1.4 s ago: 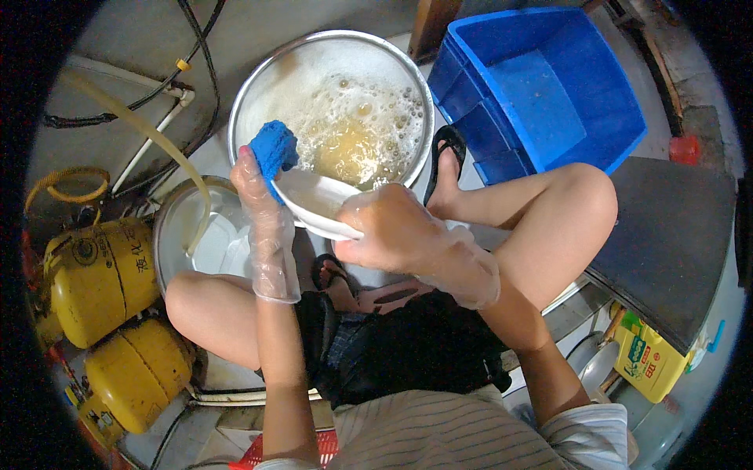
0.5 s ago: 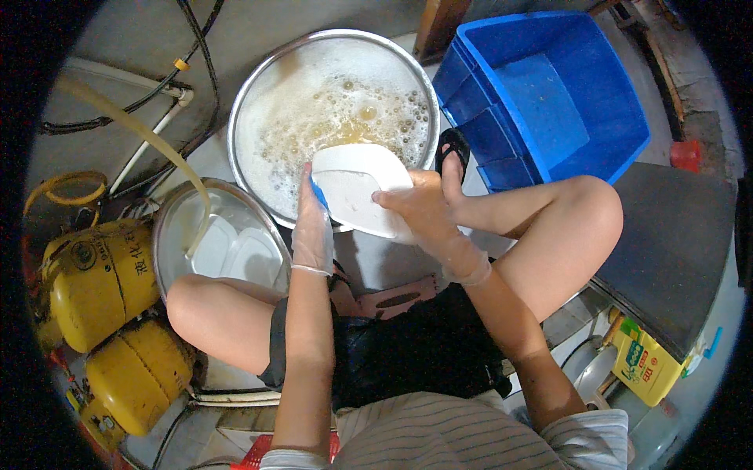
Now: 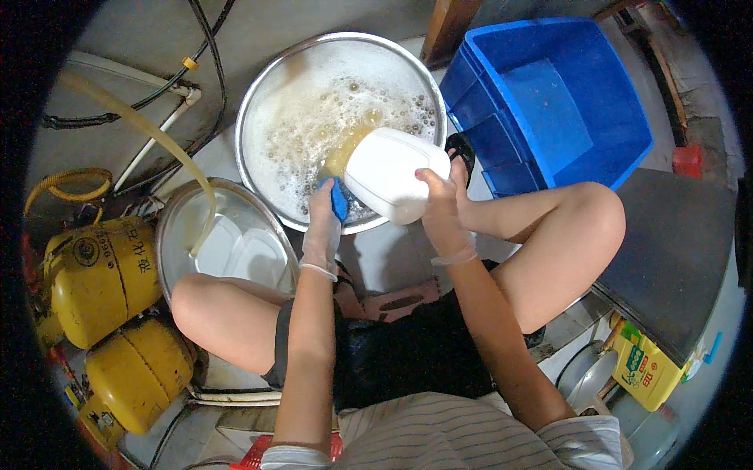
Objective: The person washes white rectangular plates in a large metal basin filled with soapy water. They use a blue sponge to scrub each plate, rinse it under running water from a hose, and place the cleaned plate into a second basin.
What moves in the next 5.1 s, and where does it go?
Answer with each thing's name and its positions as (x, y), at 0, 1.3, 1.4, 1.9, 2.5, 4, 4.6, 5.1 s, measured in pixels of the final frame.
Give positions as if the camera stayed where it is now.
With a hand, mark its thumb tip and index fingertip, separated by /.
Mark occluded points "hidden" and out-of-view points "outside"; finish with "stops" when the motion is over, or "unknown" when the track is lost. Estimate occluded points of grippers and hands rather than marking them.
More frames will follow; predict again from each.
blue sponge cloth: (339, 201) (380, 146) (376, 145) (367, 152) (413, 169) (330, 174) (339, 185) (345, 179)
white rectangular plate: (394, 174) (407, 193) (405, 192) (402, 190) (406, 189) (389, 198) (406, 187) (251, 203)
left hand: (329, 178)/(334, 180) (390, 152)/(372, 145) (386, 151)/(368, 145) (387, 170)/(369, 168) (430, 190)/(409, 178) (343, 181)/(332, 180) (355, 195)/(342, 195) (342, 207)/(348, 191)
right hand: (428, 168)/(423, 160) (442, 177)/(421, 179) (443, 175)/(420, 178) (434, 170)/(422, 171) (447, 173)/(420, 177) (430, 176)/(417, 189) (440, 169)/(442, 157) (292, 216)/(281, 209)

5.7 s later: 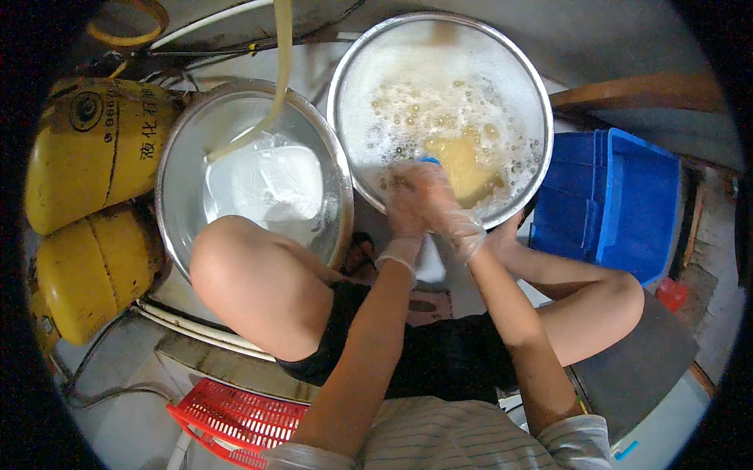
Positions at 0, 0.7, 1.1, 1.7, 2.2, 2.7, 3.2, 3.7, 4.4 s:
blue sponge cloth: (428, 162) (429, 182) (425, 179) (421, 179) (421, 178) (420, 177) (416, 177) stops
white rectangular plate: hidden hidden hidden hidden (453, 166) (451, 160) (463, 151) (473, 142) (454, 117)
left hand: (428, 192)/(416, 175) (431, 198)/(419, 186) (427, 199)/(415, 189) stops
right hand: (409, 182)/(408, 170) (478, 172)/(473, 166) (471, 173)/(466, 164) (480, 167)/(464, 162) (487, 168)/(477, 165) (475, 165)/(468, 175) (480, 166)/(474, 158) (489, 167)/(482, 159) (467, 146)/(469, 135)

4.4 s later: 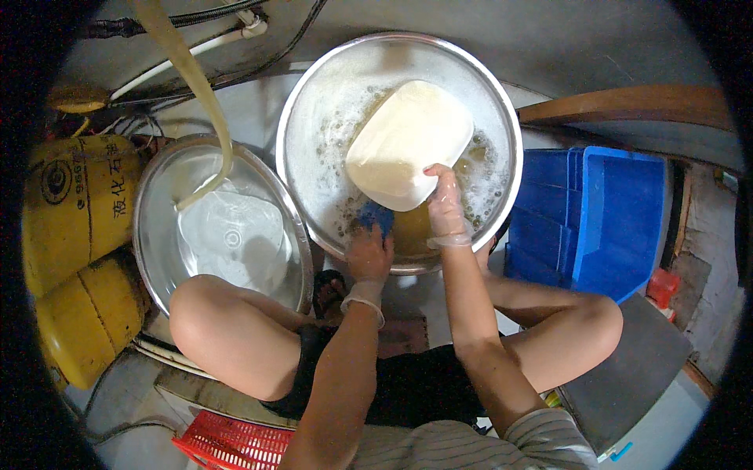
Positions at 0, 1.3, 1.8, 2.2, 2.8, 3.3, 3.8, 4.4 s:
white rectangular plate: (409, 145) (369, 123) stops
white rectangular plate: hidden hidden hidden hidden (425, 177) (426, 175) (442, 185) (436, 182)
right hand: (423, 176)/(425, 163) (420, 160)/(421, 162) (429, 191)/(434, 187) (436, 193)/(438, 189) (433, 195)/(429, 189) (443, 189)/(444, 185) (467, 200)/(465, 191) (462, 194)/(464, 186)

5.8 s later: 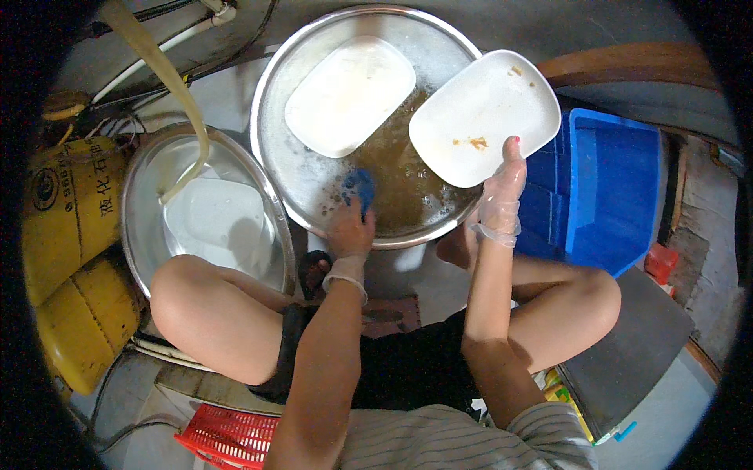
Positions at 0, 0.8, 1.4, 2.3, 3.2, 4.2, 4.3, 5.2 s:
white rectangular plate: (484, 119) (380, 112) (349, 92) stops
right hand: (514, 140)/(508, 126) (417, 111)/(410, 110) (421, 132)/(413, 137) (345, 158)/(340, 128) (348, 84)/(357, 54) (355, 93)/(357, 62) (350, 89)/(353, 59) (399, 126)/(395, 114)

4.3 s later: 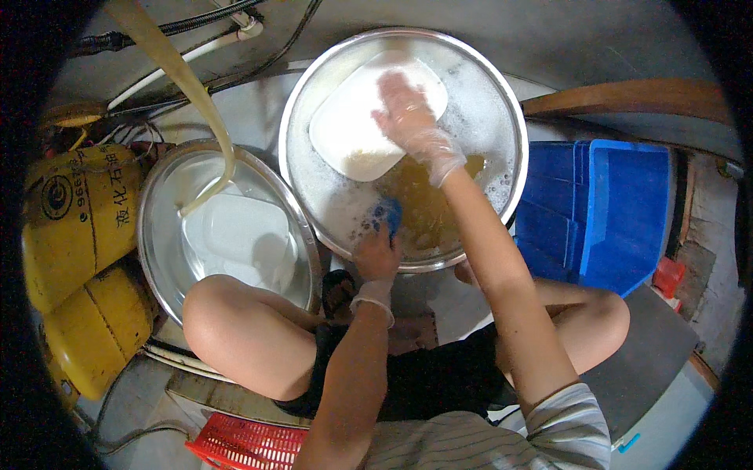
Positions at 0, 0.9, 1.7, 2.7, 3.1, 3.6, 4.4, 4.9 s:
blue sponge cloth: (387, 214) (387, 216) (387, 214) (386, 215) (385, 213) (386, 208) (413, 217) (392, 223)
white rectangular plate: (379, 117) (379, 117) (378, 117) (384, 117) (385, 129) (431, 168) (409, 165) (425, 155)
left hand: (394, 237)/(382, 223) (395, 237)/(381, 223) (396, 236)/(382, 222) (392, 237)/(379, 223) (393, 236)/(381, 221) (394, 231)/(384, 223) (410, 226)/(404, 214) (395, 231)/(390, 212)
right hand: (378, 112)/(380, 82) (426, 152)/(421, 140) (421, 94)/(420, 89) (449, 90)/(450, 87) (450, 122)/(447, 128) (482, 193)/(468, 178) (462, 202)/(440, 189) (456, 195)/(448, 179)

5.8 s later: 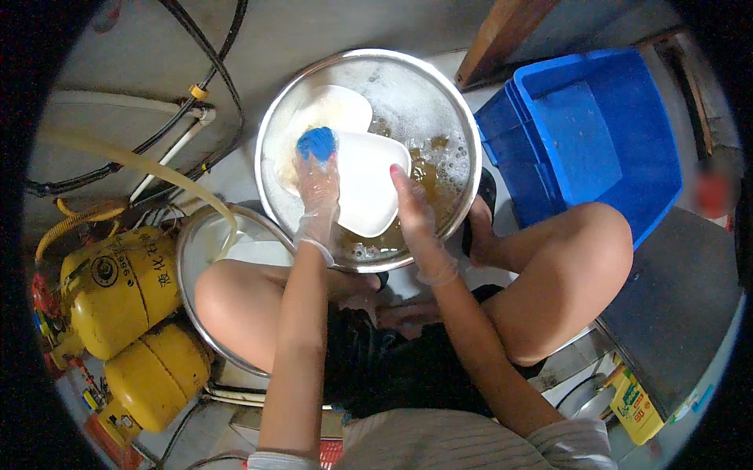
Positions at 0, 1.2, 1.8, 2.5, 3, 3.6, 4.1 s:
blue sponge cloth: (315, 145) (364, 139) (355, 143) (356, 168) (328, 160) (357, 171) (328, 155)
white rectangular plate: (355, 180) (367, 179) (370, 175) (372, 175) (360, 170) (345, 123) (353, 143)
left hand: (336, 157)/(313, 153) (381, 159)/(357, 155) (383, 162)/(360, 149) (370, 187)/(353, 189) (339, 171)/(329, 174) (371, 177)/(369, 174) (349, 165)/(337, 149)
right hand: (395, 166)/(386, 178) (413, 175)/(399, 170) (413, 162)/(400, 167) (415, 158)/(393, 175) (372, 194)/(383, 136) (392, 142)/(377, 133) (388, 113)/(376, 104)

